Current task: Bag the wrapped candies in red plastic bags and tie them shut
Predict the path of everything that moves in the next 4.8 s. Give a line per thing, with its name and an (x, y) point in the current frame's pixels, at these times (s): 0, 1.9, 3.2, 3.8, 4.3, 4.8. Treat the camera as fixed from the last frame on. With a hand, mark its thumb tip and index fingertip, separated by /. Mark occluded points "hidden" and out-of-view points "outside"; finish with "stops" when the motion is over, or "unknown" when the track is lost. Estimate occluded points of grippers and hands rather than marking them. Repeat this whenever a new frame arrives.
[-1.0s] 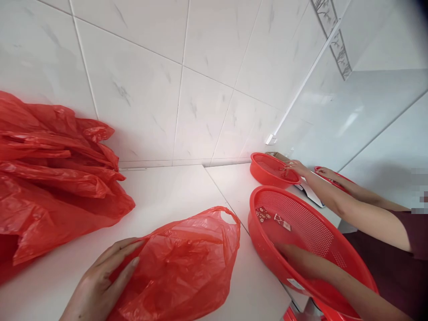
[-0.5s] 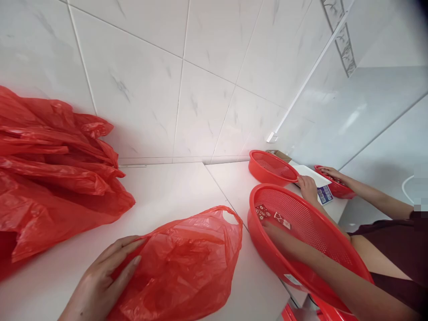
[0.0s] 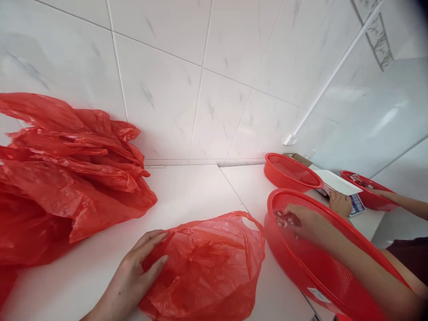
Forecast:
red plastic bag: (207, 267) (206, 267) (176, 242) (166, 255) (170, 249) (181, 246)
handful of wrapped candies: (286, 219) (200, 279) hidden hidden hidden hidden
left hand: (165, 254)/(172, 235) (164, 255)/(172, 232) (78, 237)/(91, 207) (100, 199)/(92, 205) (155, 232)/(152, 222) (178, 232)/(179, 209)

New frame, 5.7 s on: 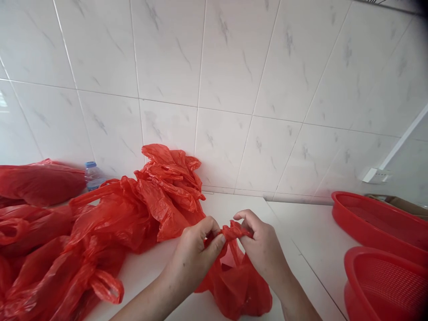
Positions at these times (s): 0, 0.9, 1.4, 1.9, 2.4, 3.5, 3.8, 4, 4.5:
red plastic bag: (237, 276) (237, 267) (180, 291) outside (18, 291) hidden hidden hidden hidden
right hand: (237, 234)/(233, 226) (247, 231)/(242, 226) unknown

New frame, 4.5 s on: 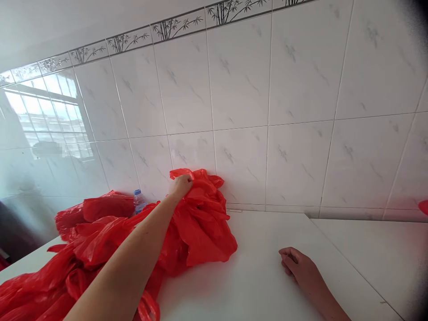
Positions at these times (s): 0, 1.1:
red plastic bag: (197, 180) (270, 269)
left hand: (193, 178)/(191, 177) (250, 268)/(252, 272)
right hand: (283, 256)/(279, 258) (291, 268)/(275, 274)

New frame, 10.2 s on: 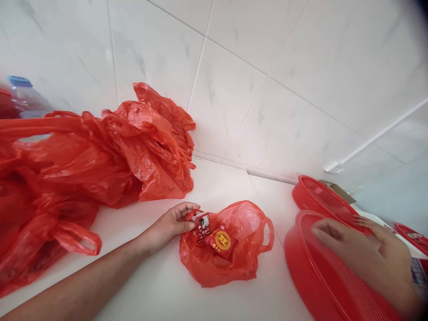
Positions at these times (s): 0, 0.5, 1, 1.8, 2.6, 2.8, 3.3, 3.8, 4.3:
red plastic bag: (226, 248) (227, 246) (226, 245) (224, 245) (254, 234) (250, 246) (243, 241) (233, 237) (235, 232)
small wrapped candy: hidden hidden (320, 224) (232, 230) hidden hidden hidden hidden hidden
left hand: (197, 224)/(200, 210) (197, 225)/(200, 210) (196, 225)/(200, 210) (205, 220)/(207, 205) (213, 175)/(231, 172) (217, 182)/(234, 195) (239, 221)/(247, 221) (224, 198)/(225, 205) (222, 231)/(223, 245)

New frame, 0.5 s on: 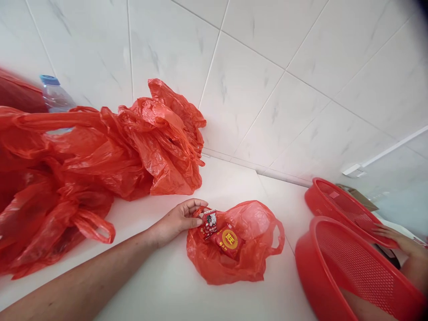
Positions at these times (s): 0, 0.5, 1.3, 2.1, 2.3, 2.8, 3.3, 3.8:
red plastic bag: (234, 246) (233, 245) (231, 245) (267, 237) (264, 249) (255, 244) (242, 238) (244, 232)
small wrapped candy: hidden (339, 231) (240, 231) hidden hidden hidden hidden hidden
left hand: (205, 222)/(207, 207) (204, 222)/(207, 208) (214, 218)/(215, 203) (227, 172)/(246, 170) (230, 180)/(248, 195) (250, 222)/(259, 223) (234, 197)/(235, 204) (231, 230)/(232, 245)

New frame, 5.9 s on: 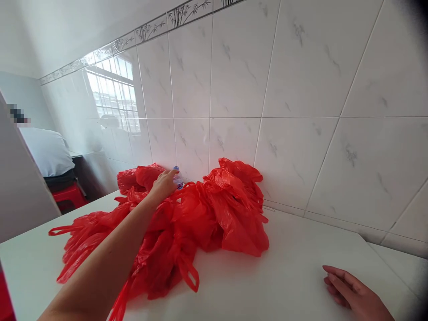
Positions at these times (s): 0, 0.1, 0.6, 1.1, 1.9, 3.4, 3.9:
red plastic bag: hidden hidden (240, 174) (258, 161) (321, 299) (366, 312) hidden
left hand: (184, 179)/(185, 170) (197, 177)/(198, 168) (231, 160)/(228, 156) (243, 140)/(241, 142) (295, 241)/(289, 249) (314, 302)/(321, 307) unknown
right hand: (328, 273)/(323, 269) (328, 274)/(323, 269) (332, 272)/(325, 269) (331, 272)/(323, 269) outside/(318, 294) (343, 314)/(323, 300) unknown

